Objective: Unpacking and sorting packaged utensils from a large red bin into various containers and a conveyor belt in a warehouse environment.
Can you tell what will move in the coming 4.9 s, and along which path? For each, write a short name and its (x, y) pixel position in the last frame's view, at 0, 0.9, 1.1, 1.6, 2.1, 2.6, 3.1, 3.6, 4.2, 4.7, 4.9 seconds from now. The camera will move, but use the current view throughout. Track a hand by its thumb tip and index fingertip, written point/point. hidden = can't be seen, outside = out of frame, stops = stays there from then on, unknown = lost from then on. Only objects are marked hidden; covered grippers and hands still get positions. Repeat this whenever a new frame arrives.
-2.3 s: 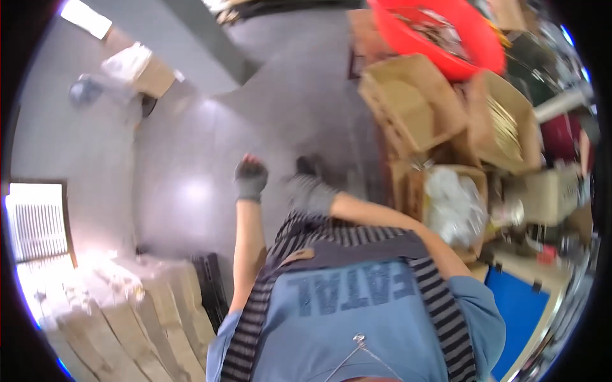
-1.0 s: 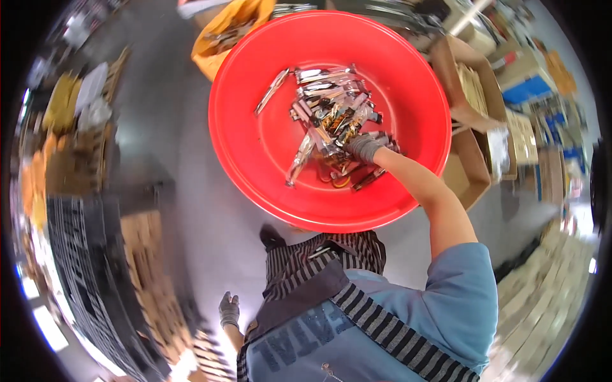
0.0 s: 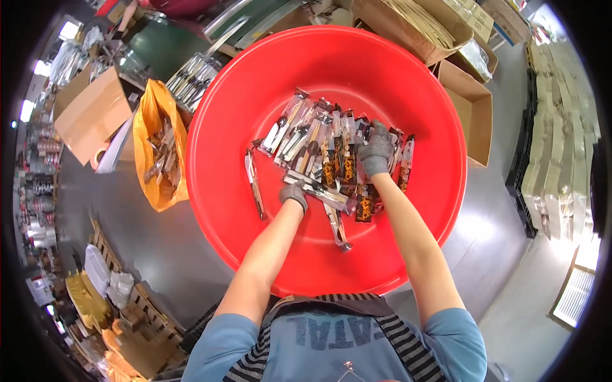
bundle of wrapped utensil packets: (304, 138) (333, 155) (312, 154) (292, 193) (268, 183) (274, 177) (279, 182) (275, 182) (273, 179) stops
left hand: (306, 181)/(304, 185) (329, 130)/(325, 119) (318, 135)/(321, 126) (292, 188)/(301, 172) (272, 153)/(274, 149) (252, 125)/(286, 128) (273, 137)/(278, 130) (265, 128)/(270, 126) (273, 158)/(278, 157) (273, 170)/(274, 162) (272, 173)/(272, 164)
right hand: (360, 139)/(382, 122) (328, 135)/(354, 127) (323, 141)/(327, 135) (305, 183)/(313, 164) (338, 185)/(346, 171) (273, 199)/(279, 189) (283, 221)/(289, 210) (284, 234)/(294, 217) (284, 234)/(298, 214) (296, 230)/(301, 222) (296, 230)/(301, 222)

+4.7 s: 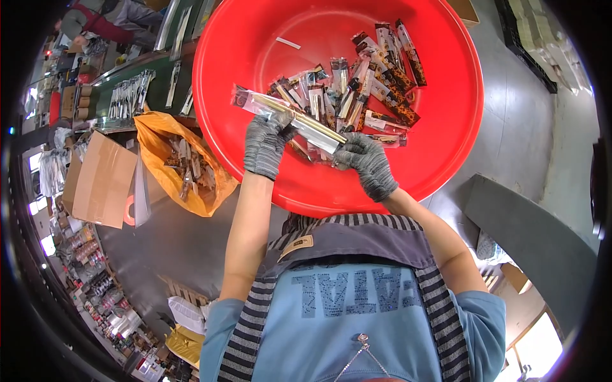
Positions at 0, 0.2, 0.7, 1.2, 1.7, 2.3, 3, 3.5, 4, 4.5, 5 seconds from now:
bundle of wrapped utensil packets: (290, 122) (287, 121) (291, 122) (222, 145) (235, 119) (275, 110) (228, 117) (234, 115) (267, 111) (229, 115) (229, 118)
wrapped chopstick and spoon packet: hidden hidden hidden (317, 123) (307, 115) (288, 108) (234, 112) (241, 112) hidden hidden hidden
wrapped chopstick and spoon packet: hidden hidden hidden hidden hidden hidden (312, 110) (308, 103) (282, 108) (232, 116) (232, 119)
left hand: (285, 111)/(282, 105) (286, 115)/(281, 108) (280, 113)/(284, 106) (214, 135)/(220, 120) (243, 115)/(253, 107) (285, 98)/(289, 101) (229, 104)/(237, 98) (242, 108)/(249, 98) (269, 97)/(273, 100) (235, 101)/(241, 102) (232, 106)/(240, 100)
right hand: (341, 153)/(340, 144) (340, 153)/(340, 144) (340, 165)/(339, 157) (324, 133)/(331, 125) (310, 126)/(311, 122) (293, 108)/(291, 106) (316, 120)/(328, 109) (311, 117)/(317, 120) (288, 120)/(295, 123) (314, 123)/(318, 115) (304, 110)/(304, 112)

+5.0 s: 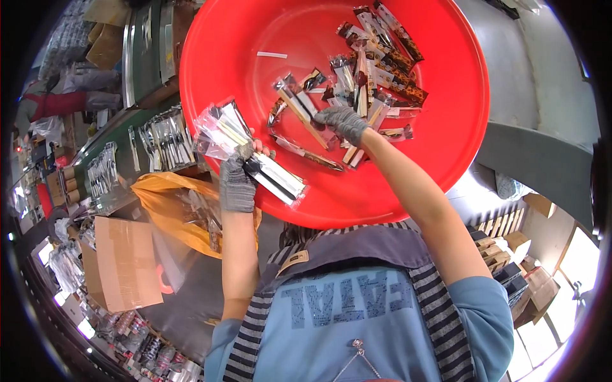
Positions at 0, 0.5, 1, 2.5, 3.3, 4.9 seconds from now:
bundle of wrapped utensil packets: (249, 157) (243, 144) (213, 178) (252, 125) (234, 140) (288, 152)
wrapped chopstick and spoon packet: hidden hidden (370, 123) (315, 136) (301, 122) (312, 129)
left hand: (250, 144)/(252, 133) (248, 130)/(241, 124) (211, 166)/(205, 150) (268, 106)/(263, 103) (230, 117)/(226, 118) (306, 134)/(298, 129)
right hand: (317, 120)/(316, 122) (335, 110)/(331, 106) (318, 166)/(312, 156) (349, 161)/(348, 145) (367, 150)/(365, 118) (333, 132)/(330, 133)

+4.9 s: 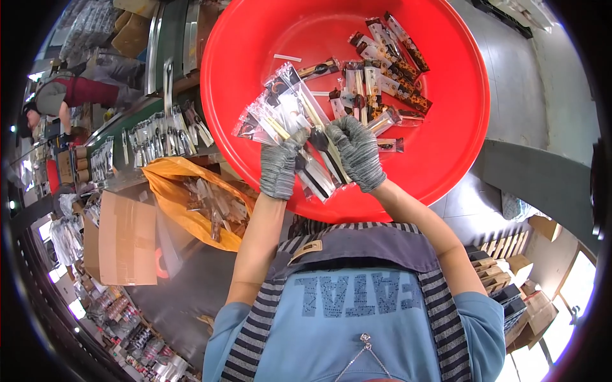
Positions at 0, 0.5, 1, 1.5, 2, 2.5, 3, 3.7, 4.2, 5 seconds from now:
bundle of wrapped utensil packets: (290, 145) (296, 142) (273, 156) (267, 160) (279, 151) (293, 150) (289, 148) (282, 152) (291, 141) (294, 148)
wrapped chopstick and spoon packet: (314, 126) (319, 131) (277, 155) hidden hidden hidden hidden hidden hidden hidden
wrapped chopstick and spoon packet: (356, 93) (356, 93) (356, 93) (362, 83) (363, 80) (343, 119) (302, 137) (299, 138) hidden hidden
black and orange utensil packet: (373, 91) (373, 91) (373, 91) (373, 91) (373, 91) (373, 91) (373, 91) (376, 75) (305, 126) (308, 148)
left hand: (308, 129)/(301, 125) (309, 128)/(300, 119) (277, 138)/(280, 134) (263, 146)/(266, 136) (277, 137)/(279, 129) (299, 133)/(300, 128) (281, 134)/(286, 126) (274, 136)/(280, 126) (301, 131)/(299, 119) (279, 144)/(291, 123)
right hand: (332, 130)/(330, 131) (335, 132)/(331, 138) (340, 111)/(340, 111) (361, 79)/(362, 80) (364, 67)/(363, 73) (323, 109)/(329, 108) (343, 120)/(341, 112) (379, 68)/(377, 66) (317, 140)/(317, 129) (324, 146)/(322, 146)

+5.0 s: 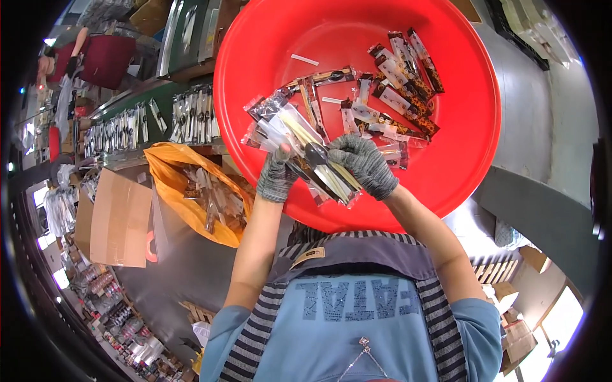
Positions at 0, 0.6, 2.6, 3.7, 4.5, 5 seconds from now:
bundle of wrapped utensil packets: (301, 153) (269, 174) (281, 169) (281, 175) stops
black and orange utensil packet: (316, 155) (273, 176) hidden hidden hidden hidden
left hand: (288, 147)/(301, 128) (261, 166)/(263, 156) (280, 150)/(288, 152) (275, 159)/(284, 161) (282, 158)/(291, 163) (279, 163)/(288, 166)
right hand: (331, 155)/(329, 155) (373, 112)/(376, 106) (368, 106)/(370, 99) (405, 84)/(414, 76) (398, 102)/(398, 94) (413, 116)/(413, 113)

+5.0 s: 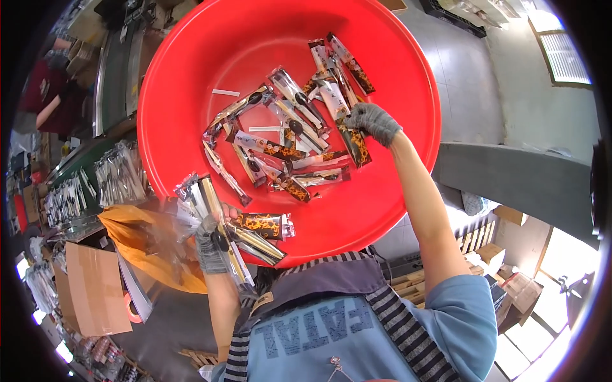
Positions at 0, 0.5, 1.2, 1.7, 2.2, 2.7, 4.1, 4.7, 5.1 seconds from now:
bundle of wrapped utensil packets: (225, 224) (229, 223) (191, 219) (184, 241) (186, 247) (206, 263) (33, 233) (62, 221) hidden
black and orange utensil packet: (343, 122) (308, 134) (250, 173) (257, 211) (259, 209) (258, 238) hidden hidden hidden
left hand: (215, 213)/(226, 213) (224, 213)/(233, 191) (175, 199)/(186, 156) (216, 278)/(211, 265) (223, 292)/(199, 275) (218, 270)/(215, 244) (44, 246)/(41, 226) (72, 214)/(64, 201) (205, 190)/(197, 160)
right hand: (348, 125)/(348, 121) (318, 156)/(321, 140) (305, 201)/(301, 184) (328, 204)/(331, 204) (329, 199)/(337, 199) (300, 231)/(285, 207) (221, 166)/(217, 153) (299, 155)/(303, 152) (362, 81)/(370, 74)

